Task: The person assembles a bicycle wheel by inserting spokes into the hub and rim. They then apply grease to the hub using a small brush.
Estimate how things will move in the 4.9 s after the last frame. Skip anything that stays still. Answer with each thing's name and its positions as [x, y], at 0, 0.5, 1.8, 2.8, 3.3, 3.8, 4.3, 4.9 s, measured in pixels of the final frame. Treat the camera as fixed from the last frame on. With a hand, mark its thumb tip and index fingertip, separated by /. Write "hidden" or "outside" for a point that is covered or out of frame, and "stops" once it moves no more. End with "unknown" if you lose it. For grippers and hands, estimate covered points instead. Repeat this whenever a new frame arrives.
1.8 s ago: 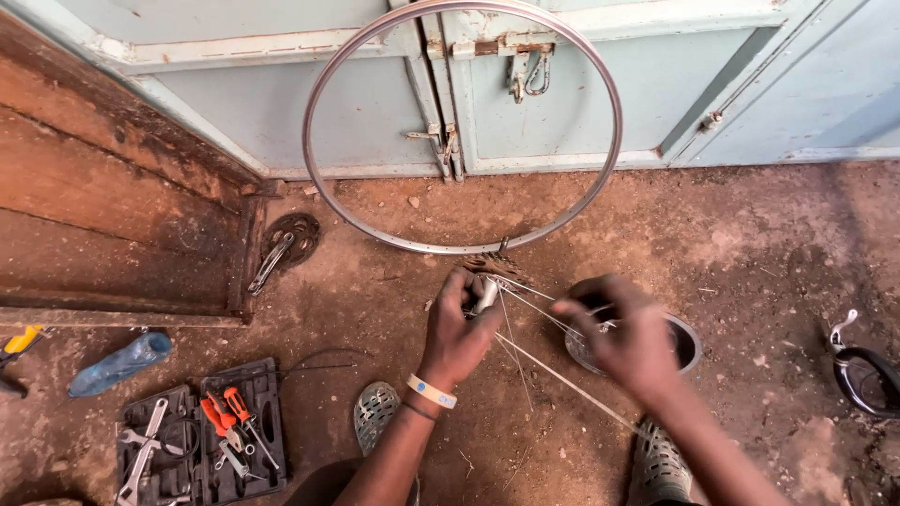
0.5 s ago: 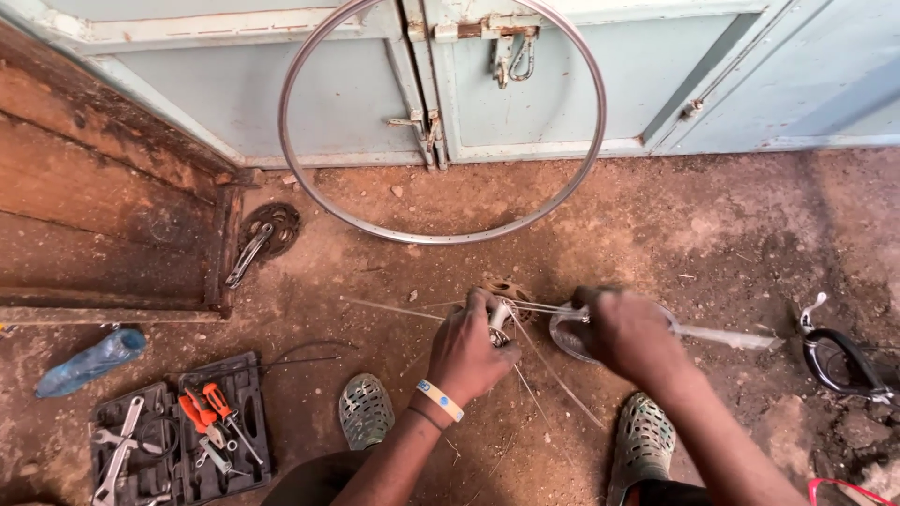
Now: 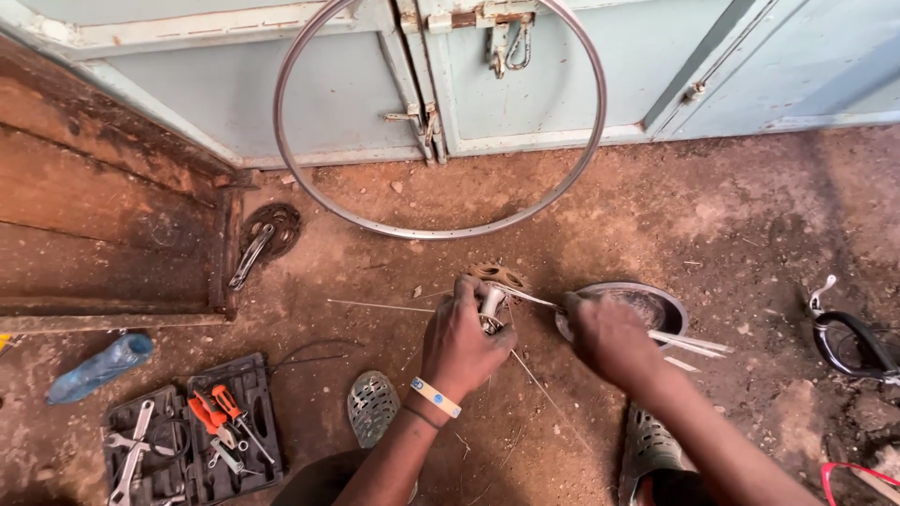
bicycle hub with sprockets and spokes: [492, 299] [485, 295] [538, 270] [544, 268] [551, 264] [474, 288] [326, 368] [296, 417]
left hand: [508, 337]/[487, 302] [508, 323]/[481, 295] [508, 323]/[524, 282] [488, 299]/[480, 297] [510, 304]/[485, 279] [458, 315]/[443, 282] [316, 444]/[300, 426] outside/[296, 488]
right hand: [567, 335]/[579, 322] [561, 309]/[552, 295] [551, 330]/[527, 287] [552, 310]/[555, 282] [531, 306]/[561, 305] [481, 324]/[486, 298] [340, 394]/[330, 361] [323, 436]/[302, 411]

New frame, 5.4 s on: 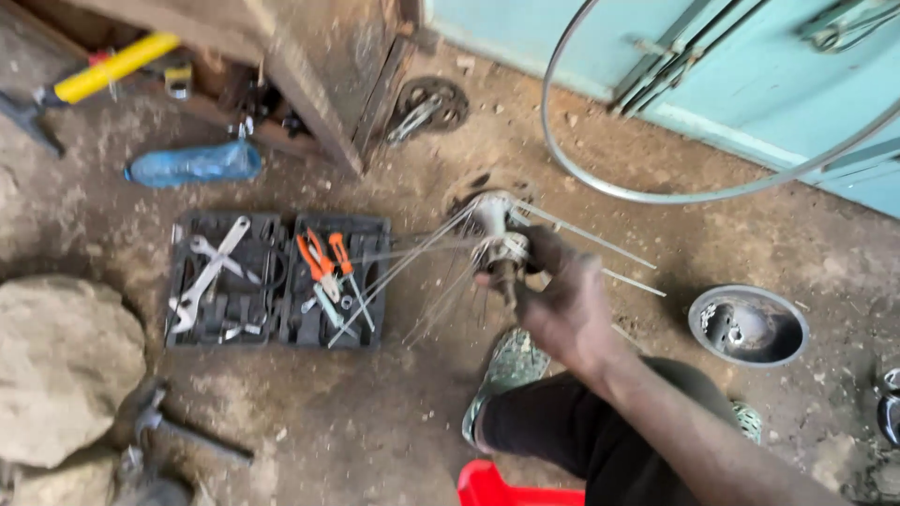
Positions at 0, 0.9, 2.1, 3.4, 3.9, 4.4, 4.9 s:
bicycle hub with sprockets and spokes: [495, 225] [232, 475] [387, 312] [718, 219] [700, 264] [664, 280] [549, 267]
small cup of dark grease: [155, 493] [155, 493] [276, 352] [584, 208] [577, 219] stops
small blue-handled brush: outside outside [280, 338] [591, 197] [582, 208] stops
left hand: [242, 430]/[210, 422] [205, 496]/outside [296, 395]/[301, 378] [577, 233]/[581, 219] [652, 249]/[642, 257] [673, 276]/[664, 286] [559, 276]/[553, 286]
right hand: [518, 249]/[512, 227] [255, 497]/[238, 466] [416, 341]/[400, 309] [733, 245]/[729, 222] [721, 290]/[712, 259] [680, 300]/[672, 287] [588, 329]/[583, 282]

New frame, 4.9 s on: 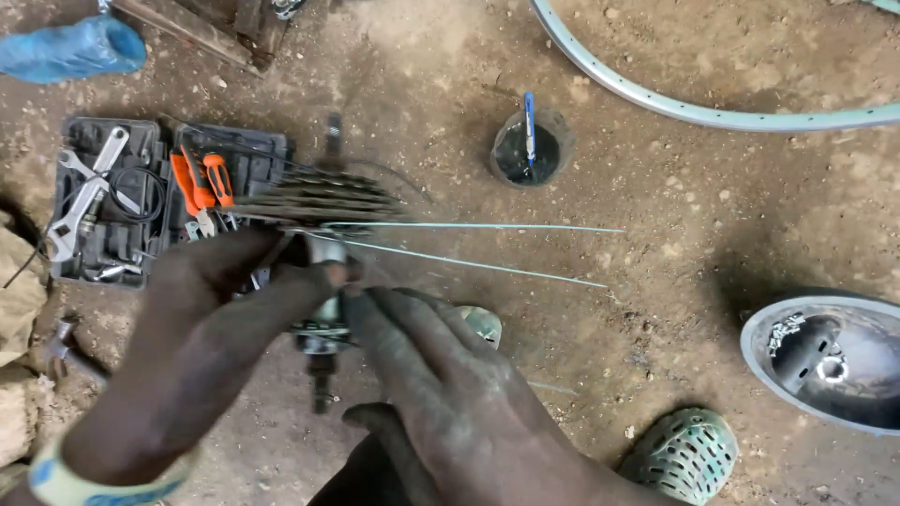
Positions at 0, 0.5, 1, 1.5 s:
bicycle hub with sprockets and spokes: [325, 253] [199, 146] [358, 148] [332, 180]
left hand: [340, 275]/[340, 292] [236, 144]/[170, 127] [374, 155]/[334, 137] [343, 208]/[310, 167]
right hand: [360, 403]/[353, 301] [532, 132]/[546, 77] [547, 142]/[524, 91] [563, 161]/[561, 177]

